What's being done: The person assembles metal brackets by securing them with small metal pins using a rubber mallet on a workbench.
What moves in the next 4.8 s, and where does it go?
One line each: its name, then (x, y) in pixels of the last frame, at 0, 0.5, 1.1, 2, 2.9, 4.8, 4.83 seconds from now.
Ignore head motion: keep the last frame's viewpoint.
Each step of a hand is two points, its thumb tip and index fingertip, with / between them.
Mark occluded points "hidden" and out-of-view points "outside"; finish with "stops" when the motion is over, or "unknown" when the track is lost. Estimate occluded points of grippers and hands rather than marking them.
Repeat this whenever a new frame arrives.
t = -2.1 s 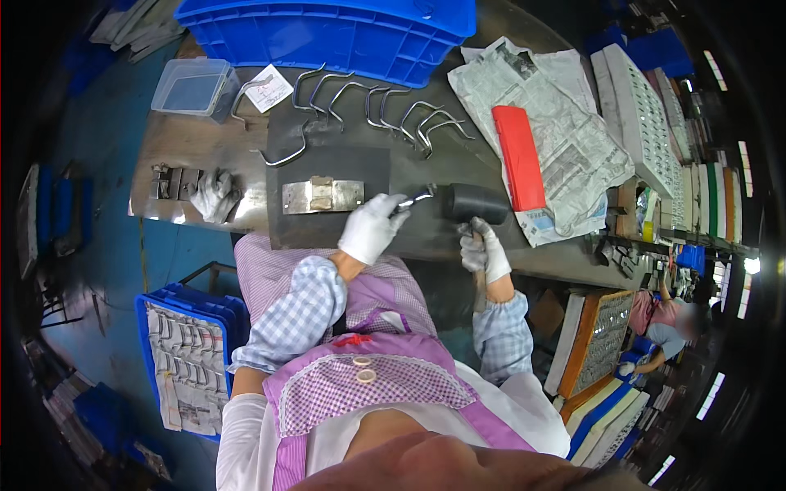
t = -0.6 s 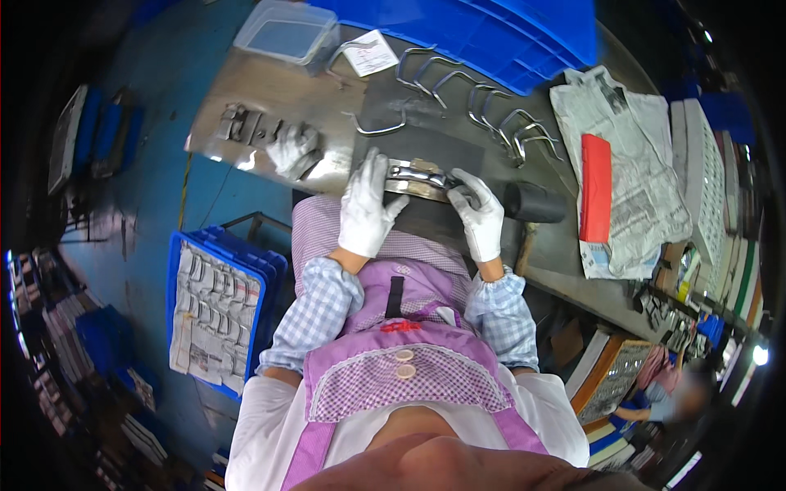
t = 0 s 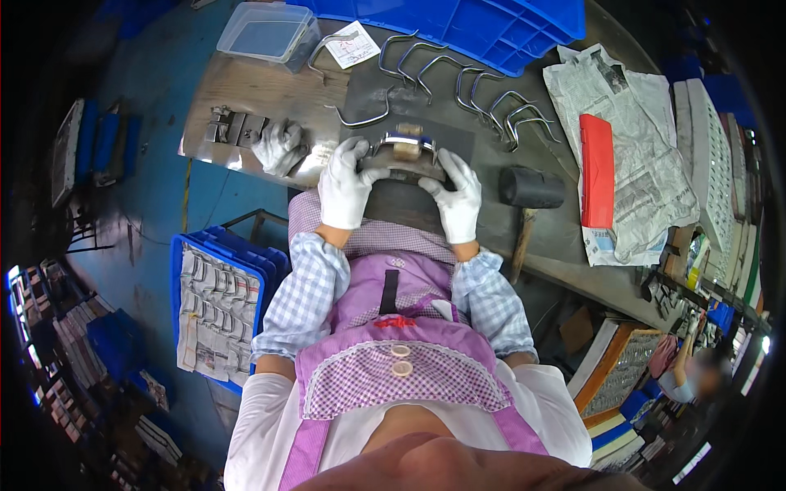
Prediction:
curved chrome handle bracket: (405, 140) (402, 110) (417, 110) (383, 167) (386, 170) (404, 168) (403, 170)
arched metal fixture block: (404, 157) (402, 142) (409, 144) (375, 173) (380, 178) (403, 177) (403, 177)
left hand: (386, 173)/(363, 146) (384, 153)/(363, 131) (387, 152)/(371, 132) (363, 183)/(341, 142) (364, 188)/(341, 148) (383, 187)/(366, 146) (385, 187)/(367, 146)
right hand: (419, 183)/(441, 152) (418, 168)/(440, 138) (424, 171)/(446, 146) (405, 197)/(427, 167) (404, 200)/(428, 162) (416, 196)/(447, 158) (416, 196)/(447, 158)

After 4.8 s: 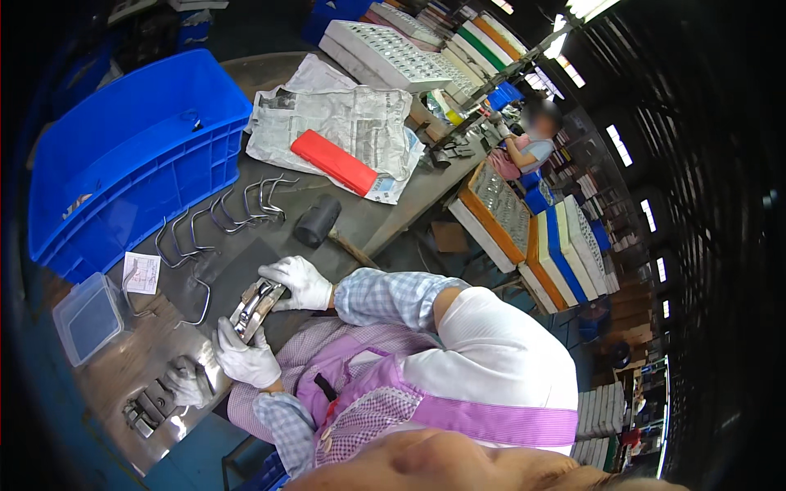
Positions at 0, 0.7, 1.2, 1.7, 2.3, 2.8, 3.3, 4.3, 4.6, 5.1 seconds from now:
curved chrome handle bracket: (253, 306) (251, 306) (247, 312) (250, 313) (249, 315) (237, 318) stops
arched metal fixture block: (258, 311) (255, 311) (252, 316) (253, 315) (253, 318) (243, 322) stops

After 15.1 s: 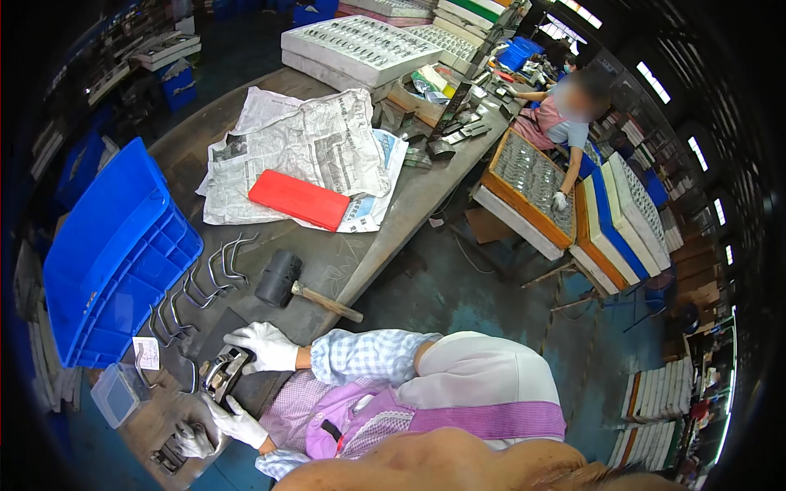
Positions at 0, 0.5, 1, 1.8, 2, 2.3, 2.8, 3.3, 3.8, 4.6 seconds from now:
black rubber mallet with wooden handle: (284, 281) (284, 281) (284, 281) (282, 281) (282, 276) (277, 278) (276, 284) (275, 288) (292, 295) (297, 283)
curved chrome handle bracket: (220, 369) (213, 372) (244, 394) (247, 383) (246, 381) (244, 383) (262, 361) (258, 381) (257, 410) (248, 391)
left hand: (226, 395)/(203, 393) (217, 400)/(191, 397) (250, 394)/(240, 396) (251, 392)/(242, 398) (249, 391)/(236, 392) (247, 392)/(232, 392) (257, 366)/(253, 368) (260, 378)/(257, 379) (291, 453)/(294, 414) (256, 395)/(248, 400)
right hand: (248, 371)/(228, 336) (226, 370)/(216, 361) (256, 382)/(240, 374) (296, 298)/(302, 280) (295, 294)/(301, 275) (291, 295)/(298, 280) (281, 306)/(285, 302) (280, 306)/(281, 313) (302, 323)/(303, 320) (306, 318)/(310, 319)

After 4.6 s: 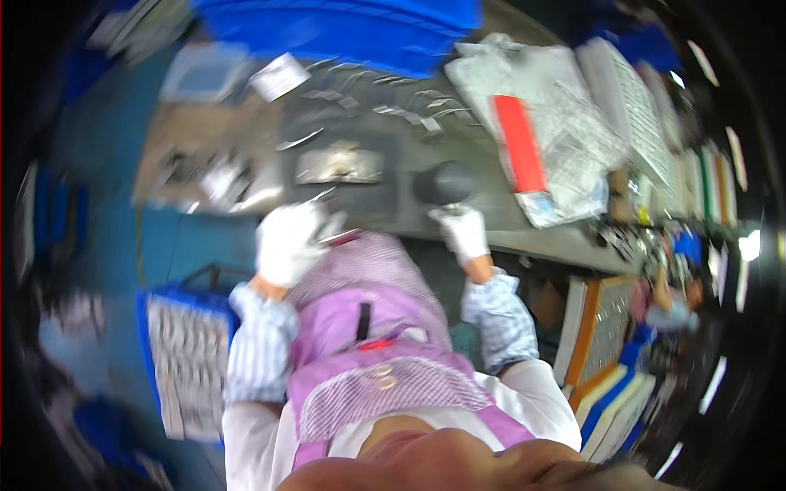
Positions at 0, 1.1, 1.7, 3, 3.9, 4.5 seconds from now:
curved chrome handle bracket: (325, 215) (336, 172) (397, 161) (377, 169) (352, 159) (322, 168)
arched metal fixture block: (340, 166) (340, 166) (326, 172) (318, 176) stops
left hand: (328, 224)/(315, 221) (290, 205)/(280, 188) (370, 203)/(369, 177) (355, 198)/(356, 190) (257, 200)/(248, 187) (290, 201)/(271, 176)
right hand: (427, 217)/(427, 221) (354, 196)/(355, 178) (402, 184)/(410, 174) (380, 184)/(388, 175) (364, 179)/(367, 163) (341, 181)/(342, 166)

